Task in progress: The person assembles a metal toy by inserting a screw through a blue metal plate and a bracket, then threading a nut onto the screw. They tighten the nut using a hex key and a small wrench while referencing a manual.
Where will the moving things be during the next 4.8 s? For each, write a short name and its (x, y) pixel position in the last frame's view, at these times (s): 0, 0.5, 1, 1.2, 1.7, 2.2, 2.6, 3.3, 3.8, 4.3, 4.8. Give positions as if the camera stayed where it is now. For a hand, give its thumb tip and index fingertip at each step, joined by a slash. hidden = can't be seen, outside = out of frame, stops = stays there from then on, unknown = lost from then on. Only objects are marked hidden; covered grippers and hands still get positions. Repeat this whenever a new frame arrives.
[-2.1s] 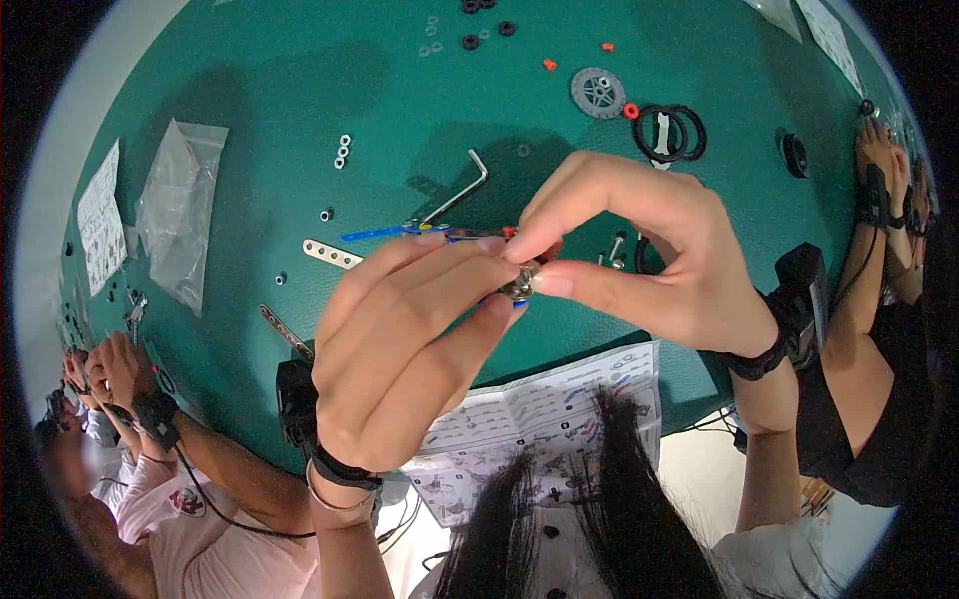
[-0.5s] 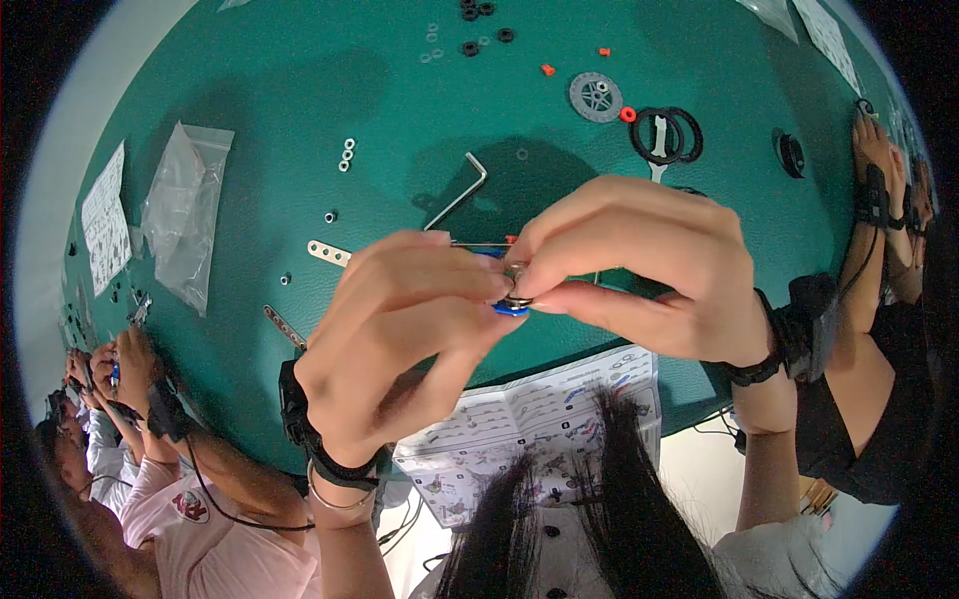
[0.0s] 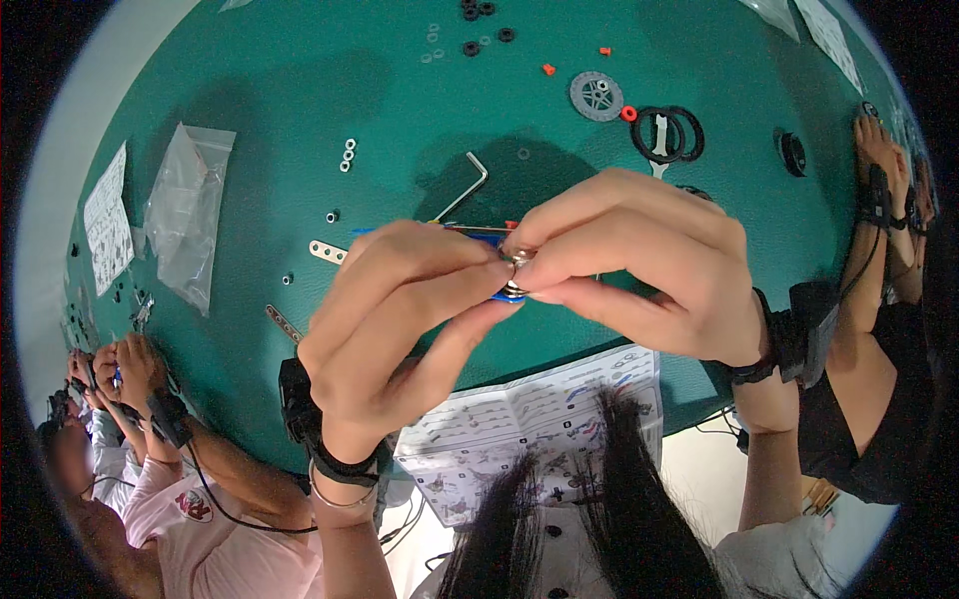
metal toy assembly with blue plates: (501, 265) (516, 286) (518, 286) (525, 287) (514, 262) (502, 259) (525, 264) (511, 264) (523, 281) (510, 272) (507, 264)
left hand: (503, 300)/(491, 269) (511, 324)/(505, 291) (504, 306)/(507, 278) (506, 306)/(505, 280) (524, 279)/(522, 251) (517, 279)/(517, 257) (531, 277)/(532, 249) (504, 277)/(506, 245) (520, 304)/(516, 274) (506, 348)/(510, 315) (508, 336)/(506, 320)
right hand: (543, 294)/(530, 274) (549, 303)/(527, 267) (543, 292)/(534, 262) (544, 292)/(523, 264) (538, 250)/(513, 223) (531, 249)/(510, 216) (546, 257)/(524, 226) (538, 264)/(524, 232) (545, 286)/(521, 249) (547, 298)/(533, 271) (543, 298)/(545, 275)

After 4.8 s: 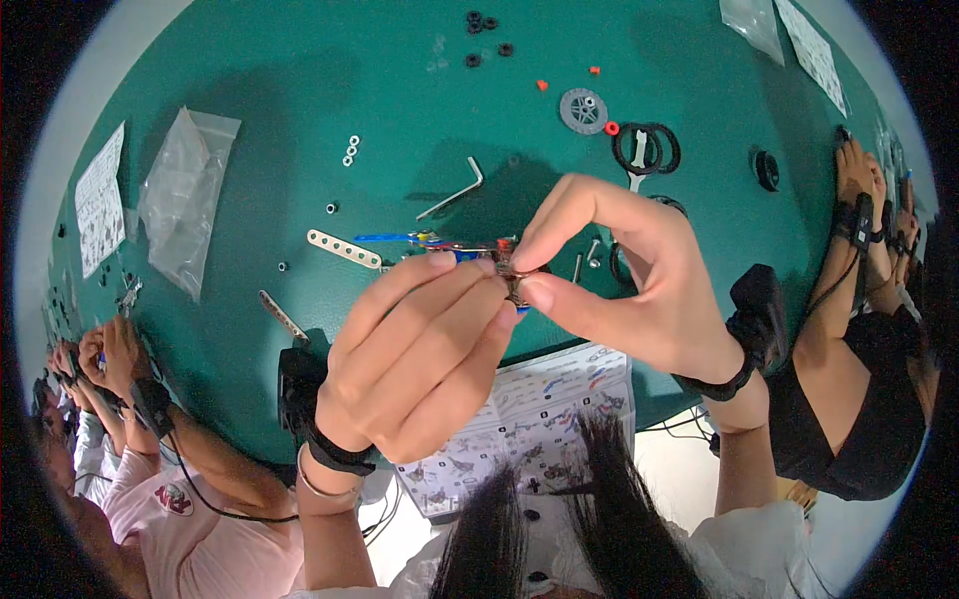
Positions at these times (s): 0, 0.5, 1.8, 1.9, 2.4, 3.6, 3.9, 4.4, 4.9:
metal toy assembly with blue plates: (496, 262) (502, 273) (493, 282) (492, 282) (496, 261) (502, 277) (500, 272) (494, 269) (503, 278)
left hand: (493, 330)/(493, 314) (502, 311)/(493, 301) (492, 306)/(490, 271) (491, 308)/(489, 271) (488, 290)/(489, 266) (495, 310)/(482, 311) (487, 312)/(484, 307) (495, 299)/(487, 269) (494, 312)/(488, 278)
right hand: (528, 294)/(531, 273) (525, 295)/(527, 273) (533, 288)/(503, 248) (532, 288)/(503, 248) (537, 276)/(510, 239) (530, 293)/(504, 258) (530, 290)/(501, 261) (530, 293)/(506, 259) (530, 301)/(506, 267)

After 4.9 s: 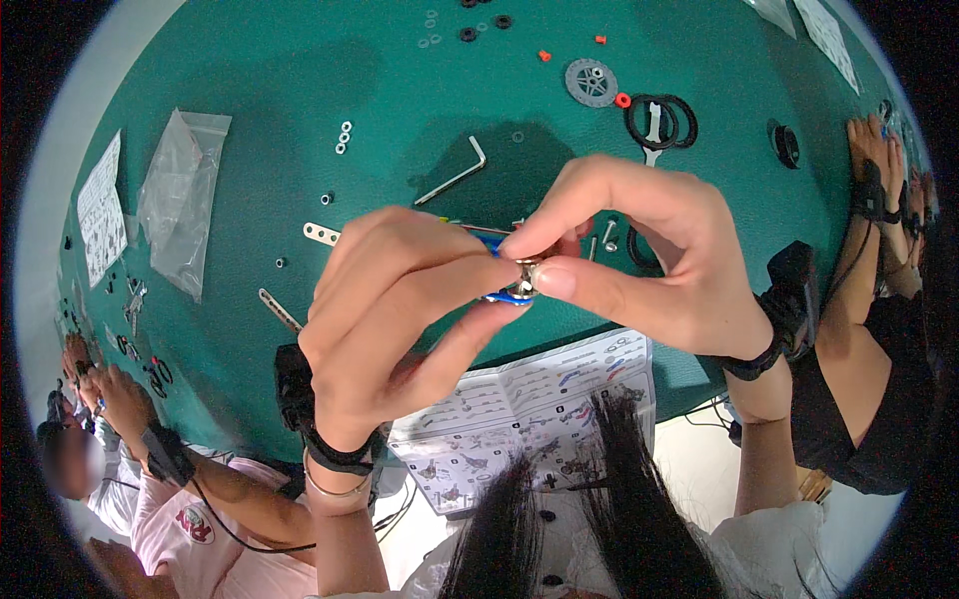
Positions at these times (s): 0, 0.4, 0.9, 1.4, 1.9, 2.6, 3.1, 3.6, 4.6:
metal toy assembly with blue plates: (511, 267) (514, 277) (515, 280) (511, 279) (498, 260) (504, 247) (486, 250) (491, 254) (488, 258)
left hand: (503, 304)/(493, 266) (507, 315)/(498, 280) (509, 312)/(506, 281) (505, 309)/(506, 281) (495, 296)/(488, 269) (503, 290)/(493, 262) (481, 273)/(482, 245) (484, 275)/(485, 256) (485, 270)/(485, 254)
right hand: (541, 291)/(513, 254) (540, 298)/(518, 262) (547, 297)/(523, 266) (551, 291)/(519, 256) (550, 283)/(529, 267) (550, 281)/(541, 258) (541, 273)/(531, 230) (545, 266)/(540, 238) (541, 272)/(532, 235)

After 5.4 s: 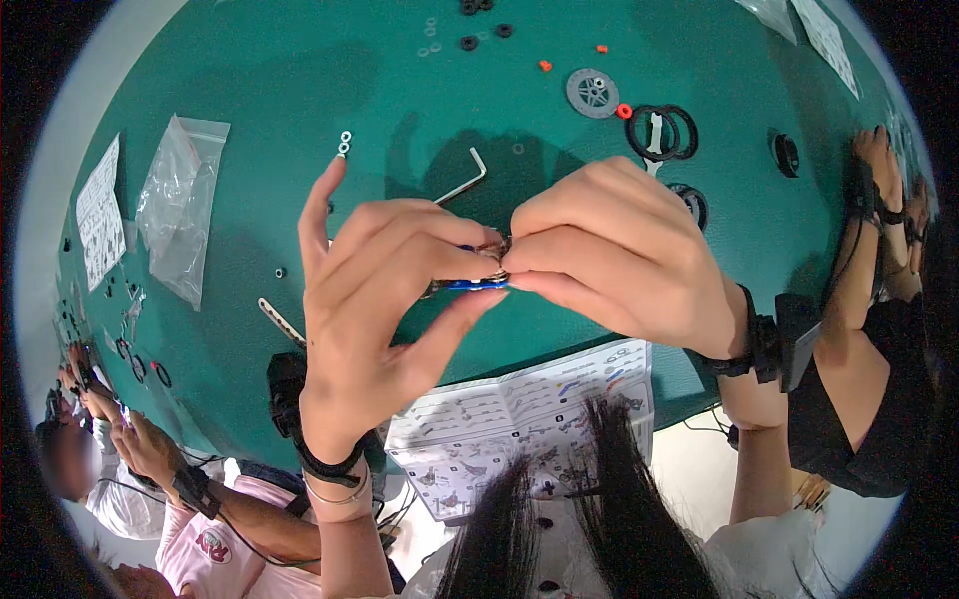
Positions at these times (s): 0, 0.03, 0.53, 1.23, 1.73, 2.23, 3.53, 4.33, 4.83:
metal toy assembly with blue plates: (479, 274) (478, 274) (472, 272) (467, 268) (466, 266) (436, 241) (380, 222) (391, 231) (398, 231)
silver hex key: (466, 186) (466, 186) (466, 186) (466, 186) (466, 186) (466, 186) (466, 204) (449, 194) (435, 204)
left hand: (484, 292)/(481, 272) (484, 292)/(481, 272) (468, 289)/(475, 263) (475, 277)/(479, 258) (477, 271)/(481, 263) (452, 240)/(444, 237) (395, 201)/(370, 190) (410, 210)/(383, 187) (413, 208)/(390, 189)
right hand: (536, 286)/(525, 258) (537, 286)/(525, 259) (540, 281)/(527, 256) (538, 281)/(526, 250) (533, 275)/(521, 254) (522, 201)/(517, 176) (505, 223)/(508, 203) (470, 206)/(471, 184) (474, 218)/(479, 202)

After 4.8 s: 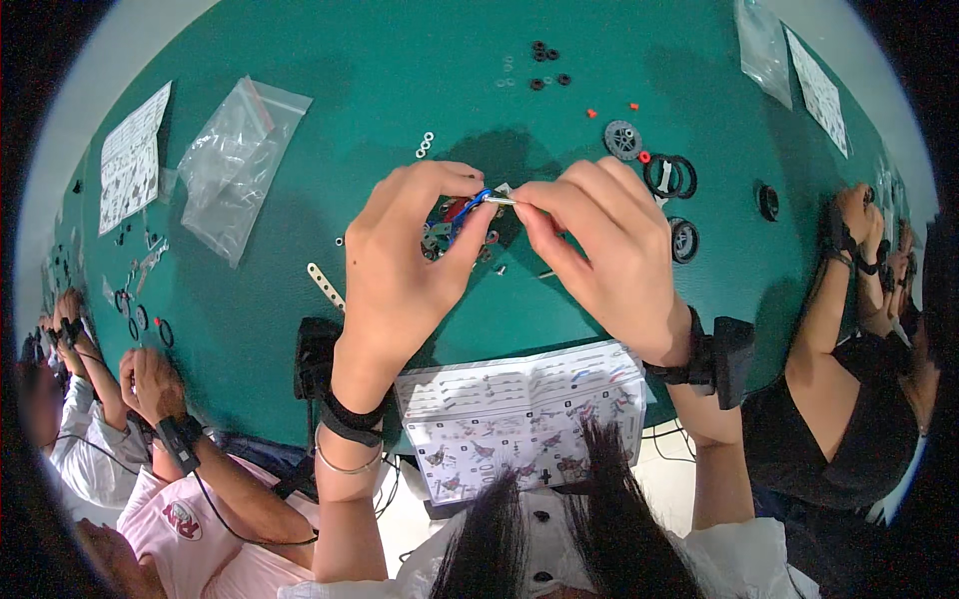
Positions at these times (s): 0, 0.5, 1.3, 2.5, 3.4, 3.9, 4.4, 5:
metal toy assembly with blue plates: (463, 222) (457, 227) (476, 237) (483, 243) (502, 247) stops
silver hex key: (506, 202) (504, 200) (510, 211) (516, 214) (526, 221) (528, 225) (532, 218) (540, 224)
left hand: (476, 206)/(465, 186) (472, 211)/(465, 189) (467, 219)/(470, 199) (471, 224)/(470, 207) (482, 241)/(482, 221) (481, 244)/(480, 231) (486, 233)/(487, 213) (488, 244)/(486, 220)
right hand: (527, 221)/(536, 207) (530, 227)/(533, 205) (537, 217)/(534, 201) (536, 221)/(537, 207) (546, 230)/(543, 211) (544, 236)/(544, 218) (545, 226)/(543, 216) (547, 233)/(545, 226)

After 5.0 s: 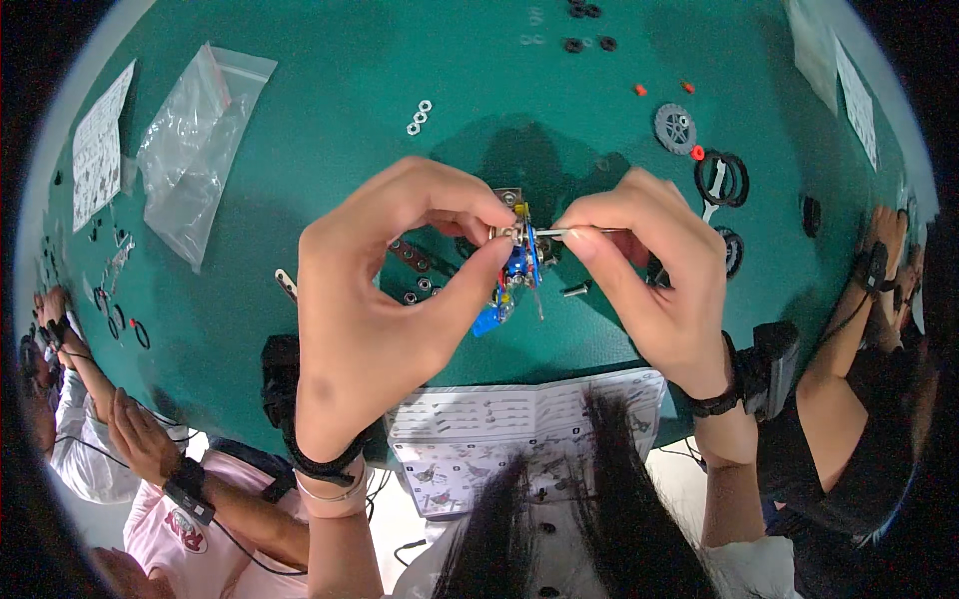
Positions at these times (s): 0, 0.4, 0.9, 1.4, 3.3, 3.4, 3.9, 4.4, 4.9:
left hand: (495, 253)/(494, 224) (501, 257)/(500, 233) (505, 261)/(499, 235) (497, 267)/(495, 244) (515, 272)/(507, 235) (515, 267)/(505, 236) (508, 266)/(508, 237) stops

